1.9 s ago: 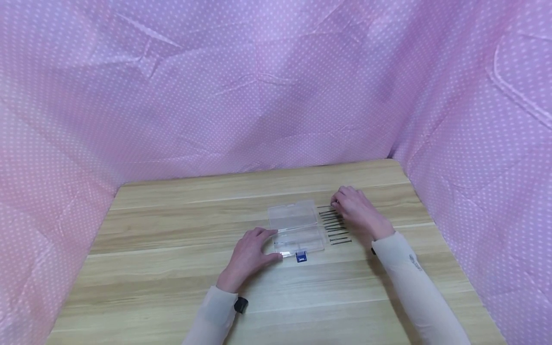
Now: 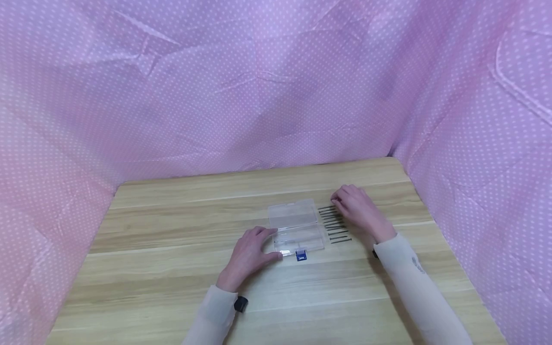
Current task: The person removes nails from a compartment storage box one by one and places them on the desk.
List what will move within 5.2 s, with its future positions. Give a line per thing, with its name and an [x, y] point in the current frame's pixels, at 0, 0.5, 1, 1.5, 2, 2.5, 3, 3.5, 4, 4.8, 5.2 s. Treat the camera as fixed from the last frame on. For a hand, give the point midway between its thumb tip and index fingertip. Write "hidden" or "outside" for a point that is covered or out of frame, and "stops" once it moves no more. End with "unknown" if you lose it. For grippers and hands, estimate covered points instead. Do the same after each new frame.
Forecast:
right hand: [332, 202] [324, 209] [312, 218] [301, 225] [288, 232] [282, 237] [280, 239] [280, 242] [280, 243] [288, 240] [295, 240]

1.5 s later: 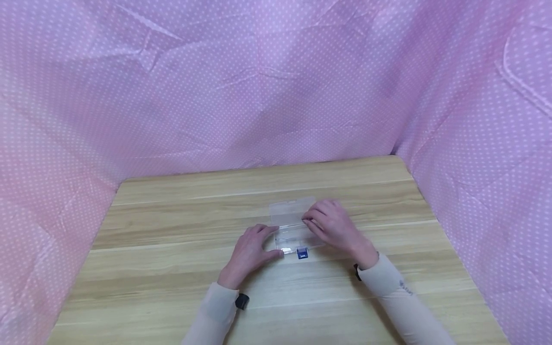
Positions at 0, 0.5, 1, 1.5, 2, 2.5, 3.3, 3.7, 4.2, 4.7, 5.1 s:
right hand: [302, 222] [289, 230] [283, 234] [282, 237] [281, 240] [281, 240] [289, 238] [296, 238] [300, 237] [302, 236] [305, 235]

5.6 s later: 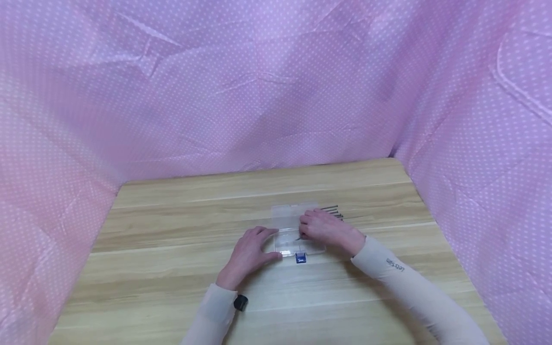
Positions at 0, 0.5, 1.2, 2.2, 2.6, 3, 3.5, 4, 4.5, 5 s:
thin dark metal nail: [298, 240] [299, 239] [298, 239] [303, 225] [313, 213] [319, 207] [323, 201] [325, 202] [325, 205] [326, 206]
right hand: [306, 234] [298, 241] [296, 238] [304, 226] [313, 214] [320, 206] [325, 202] stops

